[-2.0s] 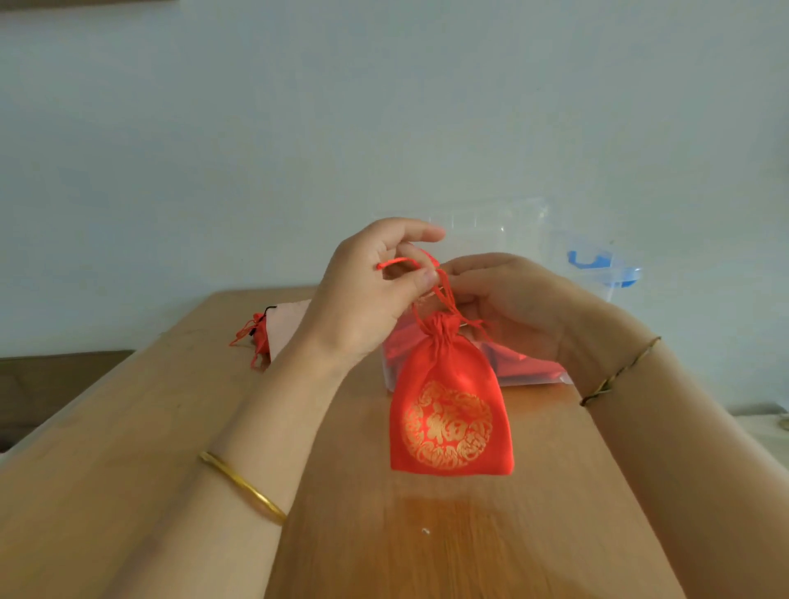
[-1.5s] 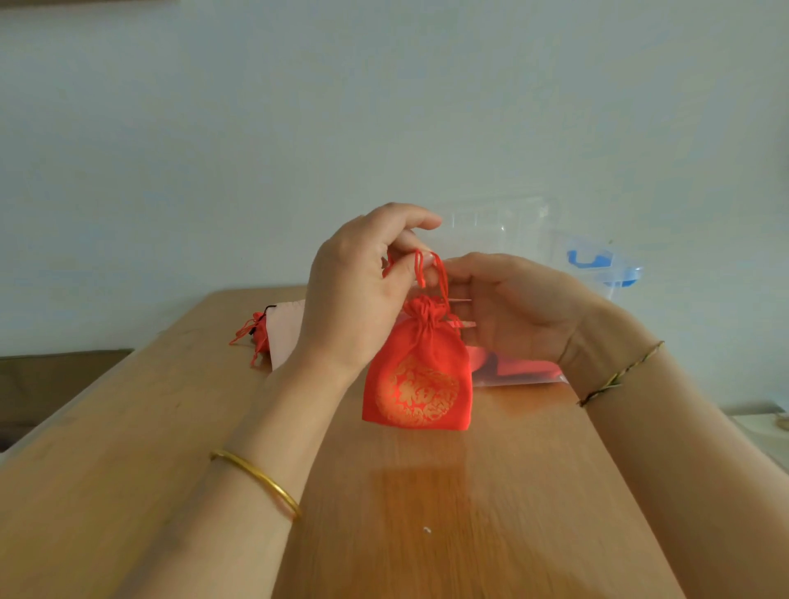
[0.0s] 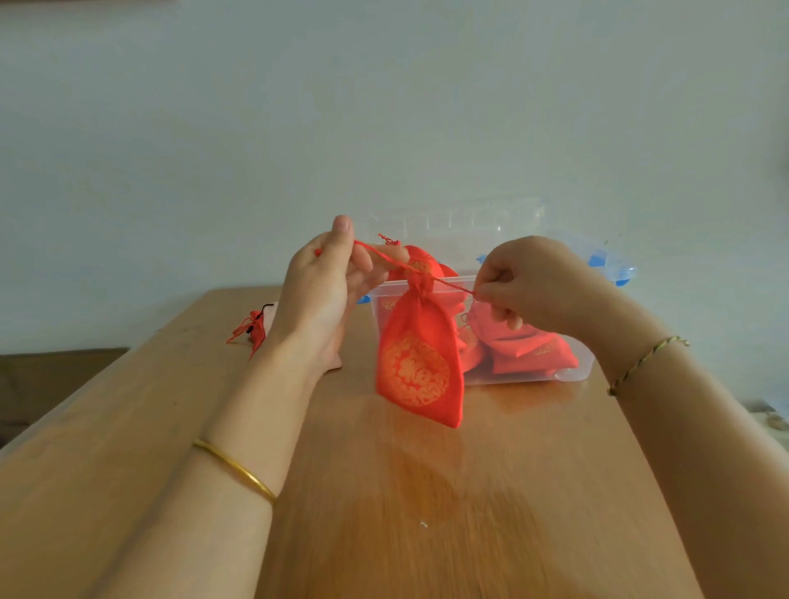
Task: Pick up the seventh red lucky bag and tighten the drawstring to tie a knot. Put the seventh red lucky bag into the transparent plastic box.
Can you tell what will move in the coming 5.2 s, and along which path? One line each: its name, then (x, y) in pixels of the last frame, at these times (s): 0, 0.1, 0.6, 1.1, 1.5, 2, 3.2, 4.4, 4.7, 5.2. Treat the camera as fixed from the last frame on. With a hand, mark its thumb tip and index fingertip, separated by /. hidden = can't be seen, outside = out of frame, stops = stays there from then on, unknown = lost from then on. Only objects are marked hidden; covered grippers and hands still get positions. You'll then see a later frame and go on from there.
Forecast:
red drawstring bag with gold emblem: (420, 357) (421, 361) (454, 410) (450, 398) (460, 397) (441, 377) (436, 370) (409, 335) (430, 342) (494, 240)
left hand: (339, 216)/(360, 261) (346, 220)/(363, 262) (452, 308)/(439, 320) (418, 284)/(434, 303) (417, 281)/(427, 299) (415, 271)/(417, 279) (414, 259)/(425, 254) (367, 245)/(373, 250) (381, 241)/(381, 246) (320, 271)/(328, 263)
right hand: (487, 286)/(483, 302) (492, 291)/(493, 309) (448, 264)/(441, 276) (453, 254)/(446, 241) (434, 292)/(421, 277) (413, 302)/(424, 285) (423, 272)/(445, 283) (451, 268)/(445, 271) (448, 311)/(451, 318) (519, 224)/(532, 220)

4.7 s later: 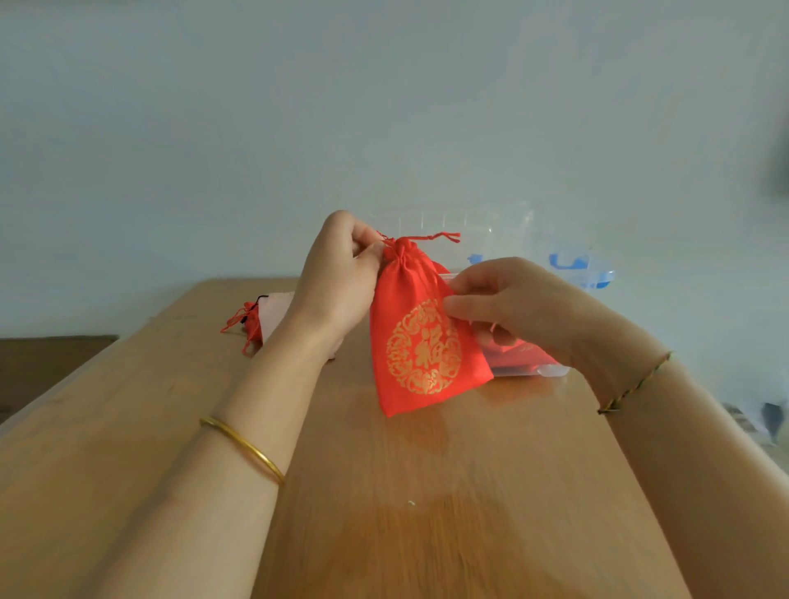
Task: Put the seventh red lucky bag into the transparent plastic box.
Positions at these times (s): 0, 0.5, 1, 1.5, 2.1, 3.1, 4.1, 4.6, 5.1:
red drawstring bag with gold emblem: (423, 333) (487, 238) (497, 322) stops
pink bag with black drawstring: (275, 315) (275, 315) (298, 319) (352, 433) (394, 503) (421, 502) (442, 488) (420, 468) (434, 476)
left hand: (379, 237)/(380, 241) (318, 264)/(326, 256) (311, 354)/(315, 352) (380, 455)/(387, 452) (375, 391)/(376, 391) (389, 379)/(392, 378) (356, 387)/(366, 387) (313, 358)/(314, 382) (396, 284)/(402, 304)
right hand: (441, 305)/(443, 311) (509, 226)/(521, 223) (520, 212)/(503, 220) (392, 391)/(380, 389) (462, 393)/(431, 379) (447, 405)/(427, 394) (477, 361)/(467, 374) (517, 364)/(515, 373) (519, 325)/(517, 334)

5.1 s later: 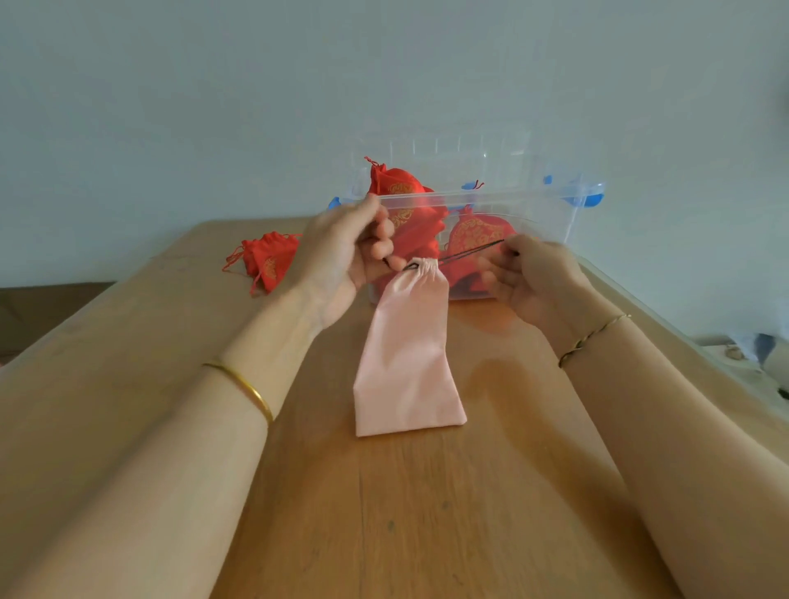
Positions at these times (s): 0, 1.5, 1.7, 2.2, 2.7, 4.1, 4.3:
pink bag with black drawstring: (409, 356) (473, 376) (471, 371) (474, 380) (462, 380) (449, 413) (449, 416)
left hand: (380, 199)/(386, 217) (409, 287)/(414, 275) (408, 286)/(414, 270) (397, 283)/(413, 276) (406, 274)/(414, 265) (437, 287)/(437, 294) (440, 300)/(438, 318)
right hand: (505, 243)/(502, 249) (428, 273)/(419, 291) (423, 289)/(410, 287) (415, 288)/(411, 300) (414, 294)/(405, 293) (452, 261)/(451, 280) (437, 260)/(439, 279)

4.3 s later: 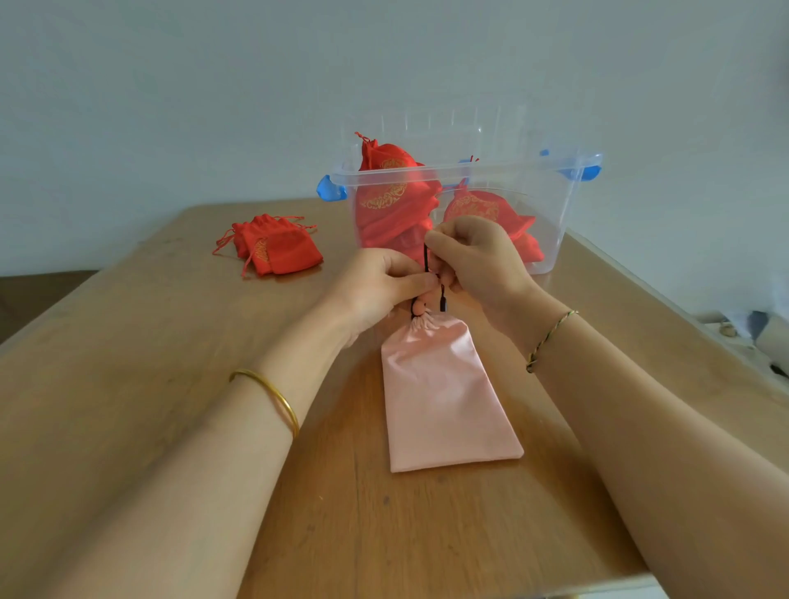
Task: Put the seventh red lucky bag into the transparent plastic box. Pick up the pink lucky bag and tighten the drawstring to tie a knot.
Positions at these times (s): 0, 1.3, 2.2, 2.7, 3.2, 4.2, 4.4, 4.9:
pink bag with black drawstring: (445, 394) (454, 376) (461, 372) (463, 376) (441, 365) (438, 215) (450, 121) (479, 194)
left hand: (435, 277)/(432, 296) (411, 281)/(417, 274) (410, 282)/(408, 257) (413, 275)/(413, 252) (379, 267)/(388, 219) (384, 149)/(387, 143) (322, 113)/(328, 98) (260, 220)/(266, 208)
right hand: (431, 236)/(433, 255) (440, 278)/(446, 292) (425, 286)/(420, 295) (419, 285)/(414, 292) (437, 284)/(436, 287) (456, 185)/(456, 196) (471, 110)/(476, 113) (431, 97)/(418, 112)

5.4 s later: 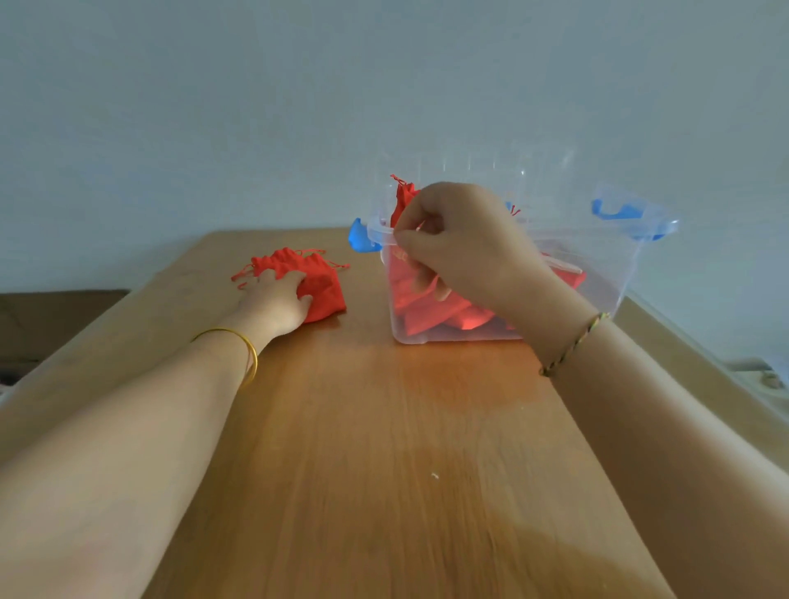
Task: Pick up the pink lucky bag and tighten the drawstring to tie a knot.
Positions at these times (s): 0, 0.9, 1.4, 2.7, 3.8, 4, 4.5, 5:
small plain red drawstring bag: (322, 294) (348, 338) (405, 394) (438, 388) (441, 394) (440, 394) (436, 388) (448, 373)
stack of red bags with gold emblems: (293, 277) (316, 333) (382, 418) (403, 429) stops
left hand: (307, 293)/(298, 274) (342, 315)/(330, 309) (381, 350)/(364, 319) (405, 335)/(414, 338) (335, 302)/(346, 328) (336, 300)/(349, 323) (353, 303)/(363, 324) (313, 295)/(323, 338)
right hand: (420, 230)/(403, 238) (385, 332)/(382, 342) (420, 381)/(412, 330) (510, 329)/(496, 328) (543, 318)/(539, 338) (535, 339)/(527, 353) (508, 344)/(504, 341) (584, 320)/(572, 327)

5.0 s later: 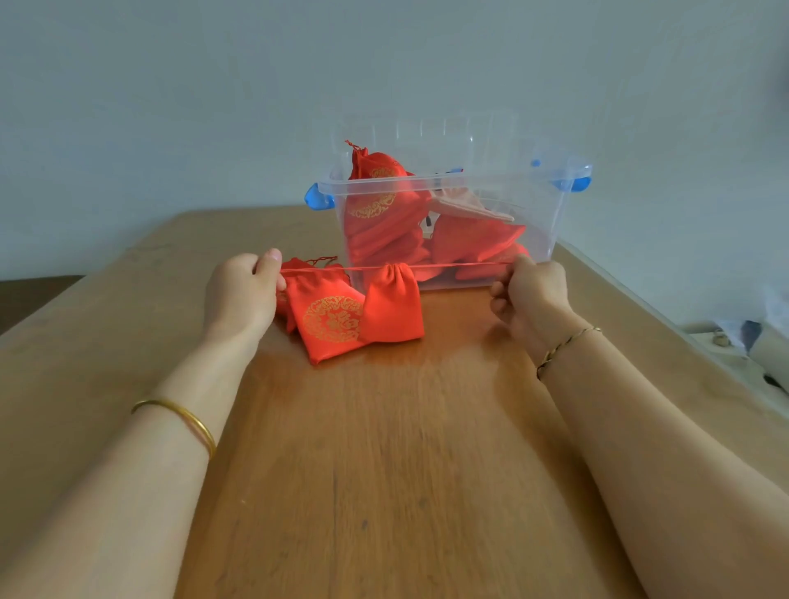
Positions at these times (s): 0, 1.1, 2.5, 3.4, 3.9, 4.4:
small plain red drawstring bag: (392, 305) (394, 310) (395, 301) (410, 288) (414, 309) (412, 301)
left hand: (271, 246)/(281, 283) (408, 188)/(418, 204) (410, 210)/(428, 173) (383, 190)/(379, 210) (431, 255)/(424, 260) (403, 228)/(409, 239)
right hand: (519, 263)/(506, 267) (437, 157)/(417, 189) (408, 225)/(396, 235) (463, 220)/(465, 234) (433, 192)/(426, 210) (421, 248)/(427, 240)

